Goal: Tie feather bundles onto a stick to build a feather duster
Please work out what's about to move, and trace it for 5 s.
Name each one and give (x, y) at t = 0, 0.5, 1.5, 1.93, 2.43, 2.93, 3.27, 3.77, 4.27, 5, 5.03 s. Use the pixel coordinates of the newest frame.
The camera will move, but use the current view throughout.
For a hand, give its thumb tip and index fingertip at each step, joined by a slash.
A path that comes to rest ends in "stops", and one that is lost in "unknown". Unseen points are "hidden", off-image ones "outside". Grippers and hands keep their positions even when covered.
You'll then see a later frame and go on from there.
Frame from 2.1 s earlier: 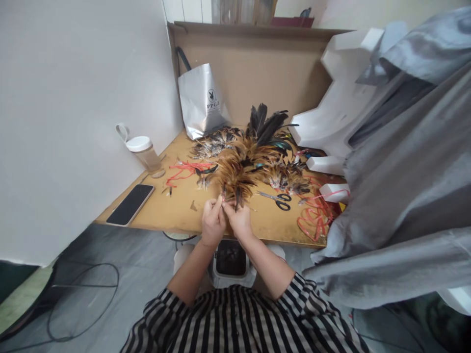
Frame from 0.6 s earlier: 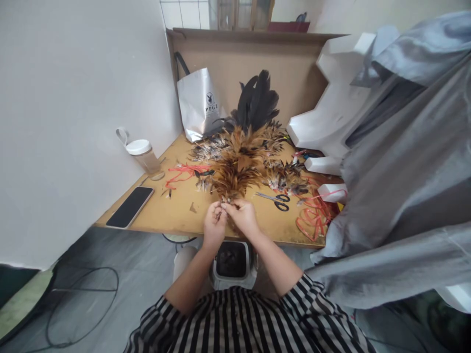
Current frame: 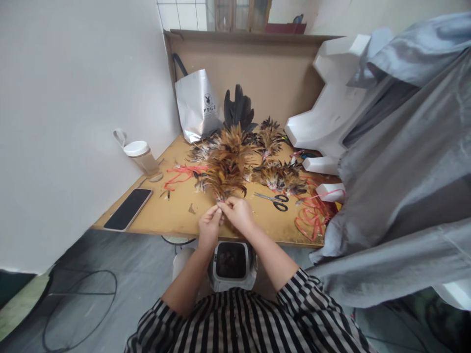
feather duster on a stick: (231, 157) (235, 156) (217, 159) (216, 158) (217, 161) (218, 159) (219, 159) (221, 159) (232, 156) (282, 187) (283, 187)
red binding string: hidden hidden (247, 213) (247, 213) (247, 213) hidden hidden hidden hidden (233, 205) (234, 206)
brown feather bundle: hidden hidden (246, 172) (255, 169) (262, 170) (227, 185) (226, 185) (227, 186) (232, 186) hidden hidden
left hand: (223, 209)/(225, 205) (229, 203)/(231, 202) (222, 200)/(221, 200) (222, 199)/(221, 199) (222, 200)/(221, 200) (222, 200)/(221, 200) (222, 200)/(222, 200) (225, 201)/(224, 201) (227, 202)/(227, 199) (229, 218)/(232, 210) (228, 219)/(233, 210)
right hand: (219, 203)/(224, 210) (228, 197)/(232, 204) (248, 177)/(249, 174) (252, 177)/(254, 174) (255, 178)/(256, 182) (223, 196)/(228, 199) (222, 196)/(227, 199) (222, 196)/(228, 198) (228, 203)/(226, 209) (233, 200)/(234, 203) (233, 200)/(234, 202)

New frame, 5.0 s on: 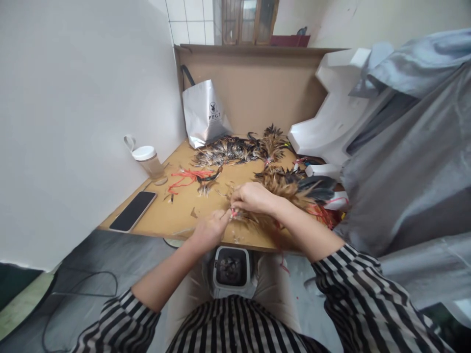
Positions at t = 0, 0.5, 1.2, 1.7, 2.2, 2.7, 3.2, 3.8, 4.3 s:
feather duster on a stick: (283, 194) (266, 217) (217, 150) (246, 160) (244, 166) (248, 167) (248, 165) (236, 164) (223, 156)
red binding string: (235, 211) (269, 221) (252, 221) (262, 238) (246, 241) (246, 242) (247, 243) (245, 240) hidden
left hand: (229, 224)/(234, 215) (216, 223)/(229, 218) (193, 203)/(193, 204) (229, 211)/(226, 213) (233, 213)/(231, 213) (229, 214)/(229, 208) (233, 214)/(233, 208) (232, 213)/(234, 211) (225, 210)/(226, 211)
right hand: (234, 205)/(235, 207) (233, 203)/(233, 204) (300, 243)/(300, 252) (298, 229)/(294, 222) (234, 212)/(235, 218) (229, 211)/(228, 214) (234, 211)/(235, 213) (233, 212)/(232, 213) (227, 209)/(222, 206)

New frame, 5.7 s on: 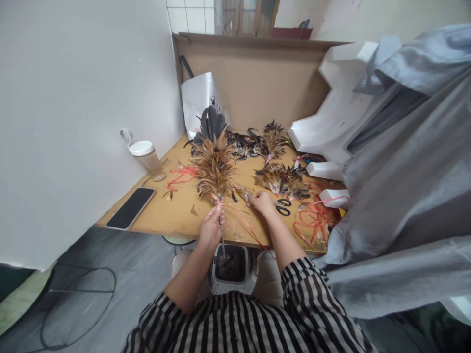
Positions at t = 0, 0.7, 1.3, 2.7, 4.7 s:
feather duster on a stick: (215, 162) (217, 163) (221, 164) (232, 163) (224, 149)
small brown feather tuft: (244, 194) (229, 190) (225, 192) (224, 196) hidden
left hand: (223, 208)/(222, 207) (224, 207)/(224, 205) (223, 208)/(225, 207) (222, 208)/(222, 205) (198, 204)/(199, 204)
right hand: (251, 200)/(250, 203) (230, 202)/(236, 195) (225, 203)/(230, 199) (225, 210)/(224, 215) unknown

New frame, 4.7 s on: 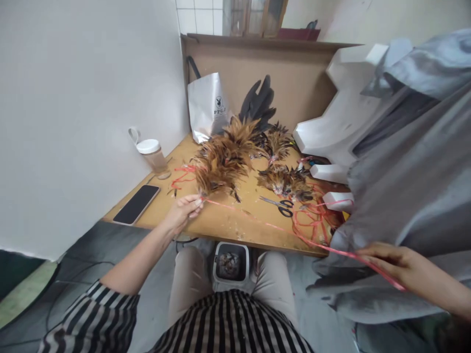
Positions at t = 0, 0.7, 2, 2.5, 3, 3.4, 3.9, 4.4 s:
feather duster on a stick: (230, 149) (252, 157) (252, 153) (246, 162) (246, 159) (241, 159) (226, 163) (227, 163)
red binding string: hidden (264, 242) (249, 251) (249, 250) (254, 247) (259, 248) (253, 224) (253, 224)
left hand: (203, 202)/(204, 202) (236, 207)/(235, 209) (236, 211)/(234, 206) (237, 215)/(239, 216) unknown

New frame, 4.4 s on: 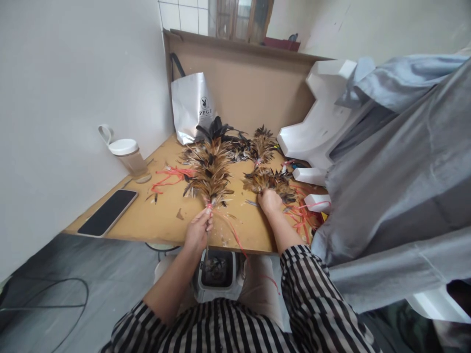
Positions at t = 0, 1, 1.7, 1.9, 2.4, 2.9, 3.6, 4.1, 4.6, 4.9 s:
feather duster on a stick: (211, 167) (213, 168) (216, 165) (217, 163) (216, 163) (224, 163) (264, 186) (240, 208) (242, 157) (227, 155)
red binding string: (235, 235) (235, 235) (235, 235) (235, 235) (235, 235) (241, 237) (249, 240) (226, 197) (264, 217) (270, 237)
brown feather bundle: (259, 183) (224, 197) (215, 196) (215, 195) (216, 197) (218, 198) hidden hidden hidden hidden
left hand: (212, 211)/(211, 210) (214, 211)/(214, 210) (212, 211)/(214, 212) (215, 212)/(215, 211) (215, 213)/(216, 212) (215, 213)/(216, 208) (212, 219)/(215, 207) (185, 220)/(198, 215) (171, 221)/(168, 219) (193, 210)/(192, 212)
right hand: (262, 193)/(263, 194) (227, 207)/(228, 210) (213, 210)/(215, 213) (212, 209)/(217, 211) (214, 211)/(219, 216) (217, 215)/(217, 219) (218, 203)/(219, 206) (240, 192)/(242, 193) (289, 220)/(289, 224) (297, 243)/(295, 239)

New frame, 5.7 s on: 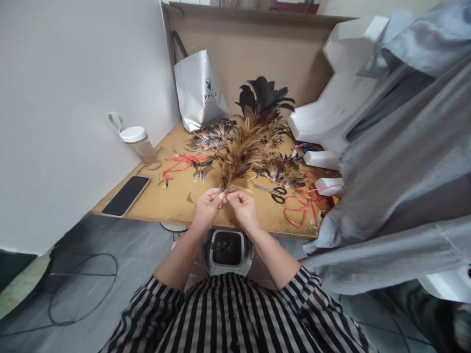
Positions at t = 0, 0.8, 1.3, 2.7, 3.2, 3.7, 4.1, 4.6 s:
feather duster on a stick: (244, 142) (236, 143) (230, 144) (220, 149) (222, 151) (220, 150) stops
red binding string: (239, 225) (241, 227) (241, 220) (245, 216) stops
brown feather bundle: hidden hidden (276, 167) (279, 165) (247, 174) (282, 159) (257, 152) (240, 167)
right hand: (228, 196)/(227, 201) (227, 191)/(231, 198) (228, 191)/(229, 199) (279, 172)/(278, 176) (249, 182)/(250, 183) (282, 166)/(282, 168) (255, 155)/(258, 163) (237, 179)/(240, 186)

